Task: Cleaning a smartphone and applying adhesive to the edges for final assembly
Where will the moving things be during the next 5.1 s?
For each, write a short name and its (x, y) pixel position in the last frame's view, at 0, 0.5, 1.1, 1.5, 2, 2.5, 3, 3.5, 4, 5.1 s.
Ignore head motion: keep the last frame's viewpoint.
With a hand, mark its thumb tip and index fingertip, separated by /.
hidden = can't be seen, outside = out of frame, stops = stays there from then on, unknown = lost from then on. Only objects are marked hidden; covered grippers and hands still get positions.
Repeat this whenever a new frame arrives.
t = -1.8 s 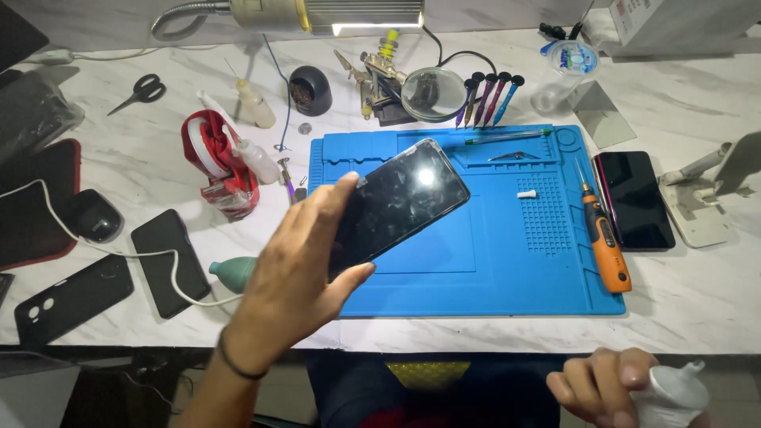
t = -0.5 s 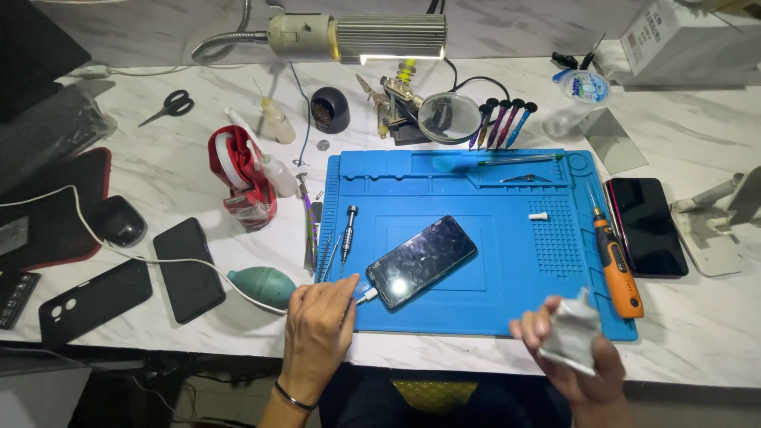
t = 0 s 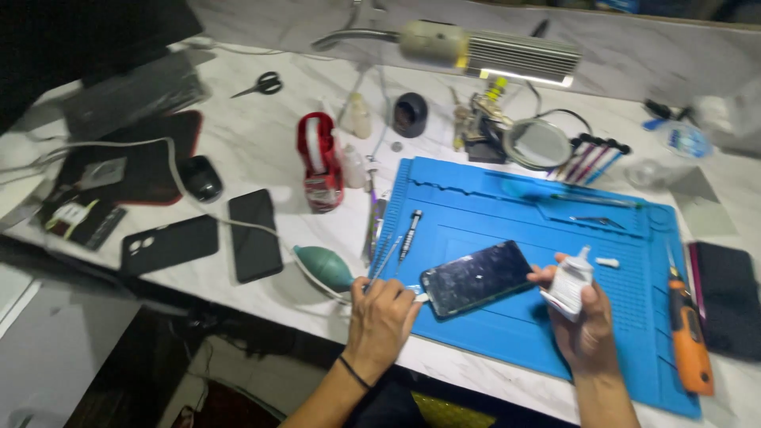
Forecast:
white adhesive tube: (570, 284) (580, 291) (601, 313) stops
left hand: (421, 307)/(412, 301) (423, 309)/(417, 289) (443, 325)/(436, 259) (444, 325)/(436, 265) (442, 325)/(437, 266) (443, 324)/(437, 266) (444, 324)/(434, 265) (443, 325)/(431, 265) (442, 326)/(422, 257) (442, 325)/(428, 266)
right hand: (585, 289)/(557, 258) (596, 295)/(571, 265) (621, 319)/(596, 287) stops

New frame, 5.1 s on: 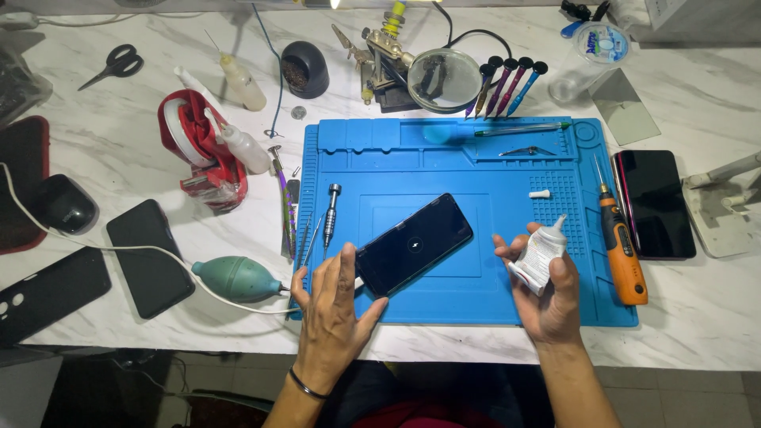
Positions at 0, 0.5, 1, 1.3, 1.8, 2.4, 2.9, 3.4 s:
left hand: (384, 302)/(346, 251) (386, 302)/(346, 248) (383, 310)/(373, 296) (382, 310)/(381, 297) (387, 316)/(385, 298) (380, 302)/(382, 293) (387, 300)/(352, 257) (366, 303)/(359, 328)
right hand: (556, 261)/(530, 229) (555, 259)/(530, 229) (551, 256)/(529, 227) (550, 251)/(528, 226) (551, 246)/(531, 226) (550, 247)/(528, 223) (551, 250)/(526, 224) (550, 253)/(522, 225)

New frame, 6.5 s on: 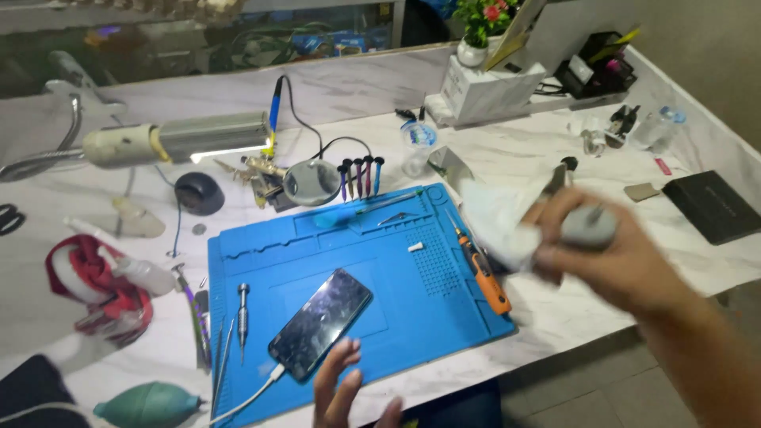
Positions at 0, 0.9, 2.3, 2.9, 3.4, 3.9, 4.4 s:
white adhesive tube: (586, 227) (403, 384) (469, 389) (457, 382) (446, 375) (441, 388) hidden
white tissue: (499, 224) (348, 406) outside (428, 404) (416, 393) (414, 390) (420, 394)
left hand: (400, 398)/(356, 371) (343, 418)/(380, 363) outside (396, 379)/(391, 365) (433, 410)/(406, 368) (398, 405)/(397, 385) (406, 401)/(407, 398)
right hand: (540, 259)/(550, 240) (379, 404)/(388, 406) (450, 414)/(454, 421) outside/(439, 426) (427, 385)/(422, 386) (419, 401)/(412, 399) (404, 420)/(401, 404)

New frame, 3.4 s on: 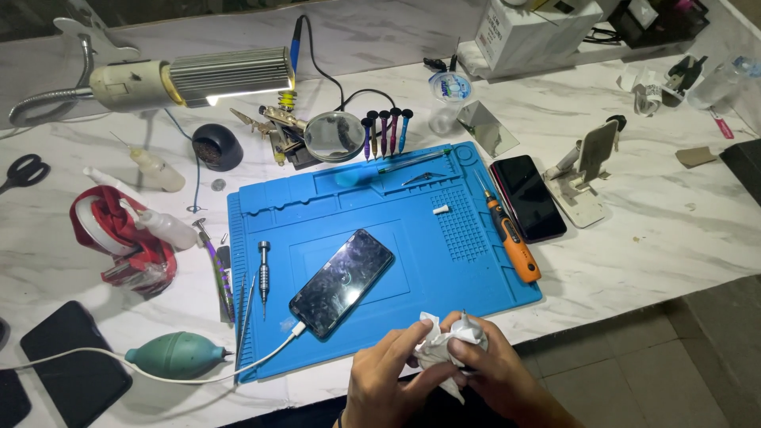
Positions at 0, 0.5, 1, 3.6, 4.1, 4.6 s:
white adhesive tube: (468, 333) (462, 345) hidden hidden (580, 262) (475, 296)
white tissue: (438, 348) (436, 345) (442, 349) hidden (633, 150) (633, 150)
left hand: (454, 366)/(428, 323) (419, 359)/(419, 340) (427, 355)/(428, 353) (425, 362)/(428, 366) (371, 308)/(362, 282) (372, 289)/(353, 223)
right hand: (449, 341)/(442, 343) (440, 356)/(432, 354) (423, 373)/(420, 358) unknown

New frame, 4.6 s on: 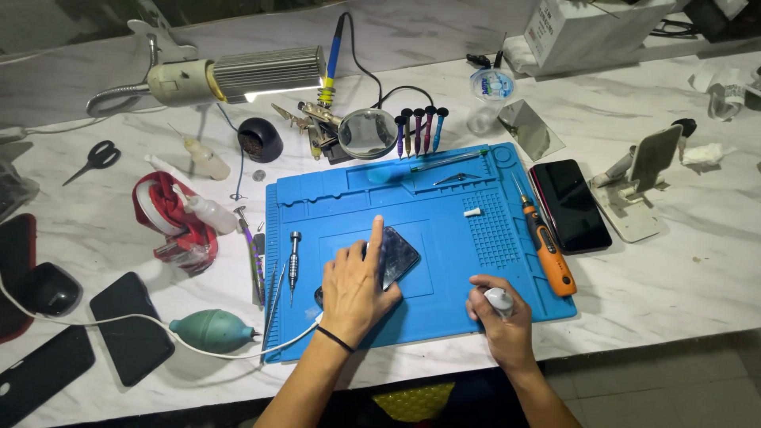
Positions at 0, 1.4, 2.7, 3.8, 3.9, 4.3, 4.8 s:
white adhesive tube: (498, 302) (459, 274) (495, 282) (431, 327) stops
small white tube cap: (472, 213) (472, 213) hidden (376, 309) (374, 309) (383, 313) (385, 314)
left hand: (393, 286)/(378, 218) (373, 308)/(345, 246) (470, 212)/(462, 209) (369, 306)/(378, 296) (375, 313)/(380, 291) (385, 318)/(386, 293) (389, 318)/(388, 294)
right hand: (473, 293)/(470, 284) (459, 287)/(462, 262) (486, 279)/(488, 266) (417, 334)/(409, 310) (416, 338)/(407, 312) (420, 341)/(410, 313) (422, 340)/(411, 312)

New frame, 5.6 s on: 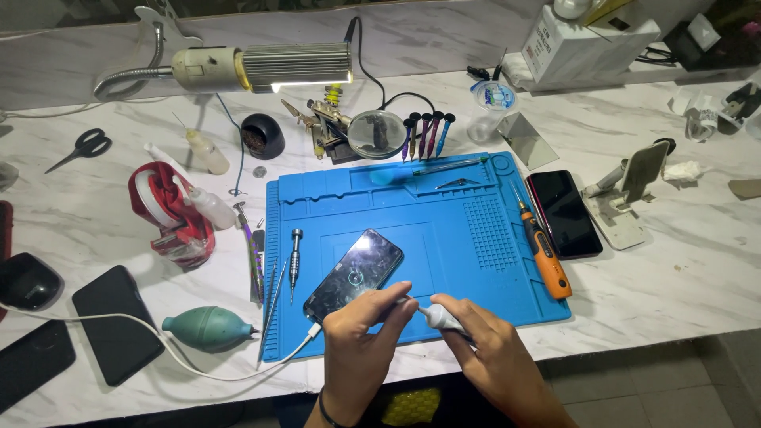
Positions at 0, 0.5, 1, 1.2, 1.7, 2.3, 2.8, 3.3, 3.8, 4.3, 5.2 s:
black smartphone with smudged screen: (353, 279) (353, 279) (353, 279) (353, 279) (353, 279) (353, 279) (353, 279) (353, 279) (353, 279) (353, 279) (380, 282)
white adhesive tube: (446, 320) (442, 323) (441, 338) (442, 338) (447, 321) (463, 313) (490, 257) (496, 236) (495, 244) stops
small white tube cap: (404, 302) (415, 301) hidden hidden hidden hidden (465, 246) (473, 228) stops
black phone case with camera cutout: (29, 363) (29, 363) (29, 363) (29, 363) (29, 363) (29, 363) (29, 363) (19, 367) outside (454, 311) (454, 291)
left hand: (412, 305)/(409, 284) (422, 310)/(416, 293) (430, 307)/(429, 285) (429, 313)/(432, 301) (436, 305)/(432, 289) (436, 301)/(418, 334) (279, 335)/(290, 310) (22, 399)/(22, 390) outside (404, 331)/(420, 318) (386, 326)/(339, 245)
right hand: (440, 332)/(430, 299) (423, 327)/(412, 313) (433, 330)/(413, 317) (428, 331)/(420, 338) (434, 328)/(432, 322) (448, 317)/(445, 313) (488, 271)/(481, 245) (501, 255)/(500, 215) (484, 265)/(504, 212) (460, 302)/(445, 287) (391, 302)/(382, 272)

